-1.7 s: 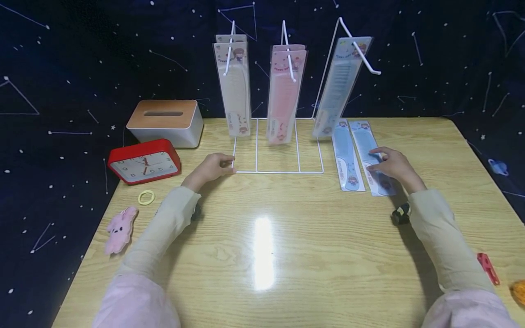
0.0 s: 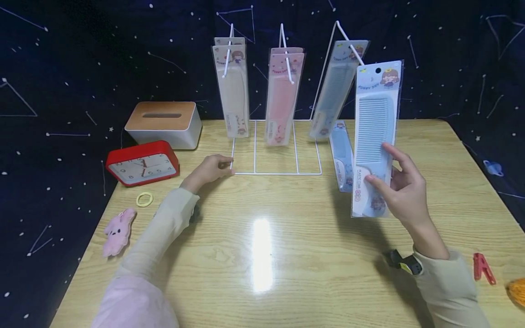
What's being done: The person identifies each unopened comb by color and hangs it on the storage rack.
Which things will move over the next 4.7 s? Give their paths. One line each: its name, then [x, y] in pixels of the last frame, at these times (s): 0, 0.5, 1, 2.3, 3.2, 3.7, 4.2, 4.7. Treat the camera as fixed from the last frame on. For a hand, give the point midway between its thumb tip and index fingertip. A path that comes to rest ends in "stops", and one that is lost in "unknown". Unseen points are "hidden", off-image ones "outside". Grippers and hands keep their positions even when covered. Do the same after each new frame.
packaged blue comb: [377, 139] [372, 140] [362, 136] [337, 89] stops
packaged blue comb: [343, 157] [343, 157] [343, 157] [343, 157] [345, 156] [354, 162] [372, 146] [391, 125]
right hand: [380, 161] [374, 162] [363, 155] [344, 124] [342, 161] [357, 164] [378, 152] [389, 151]

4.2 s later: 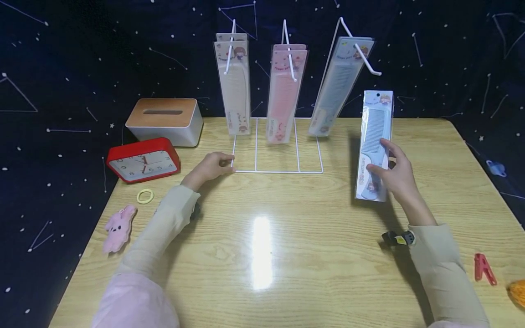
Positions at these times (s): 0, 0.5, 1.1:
packaged blue comb: [375, 145] [396, 124] [363, 135]
right hand: [380, 151] [393, 151] [367, 157]

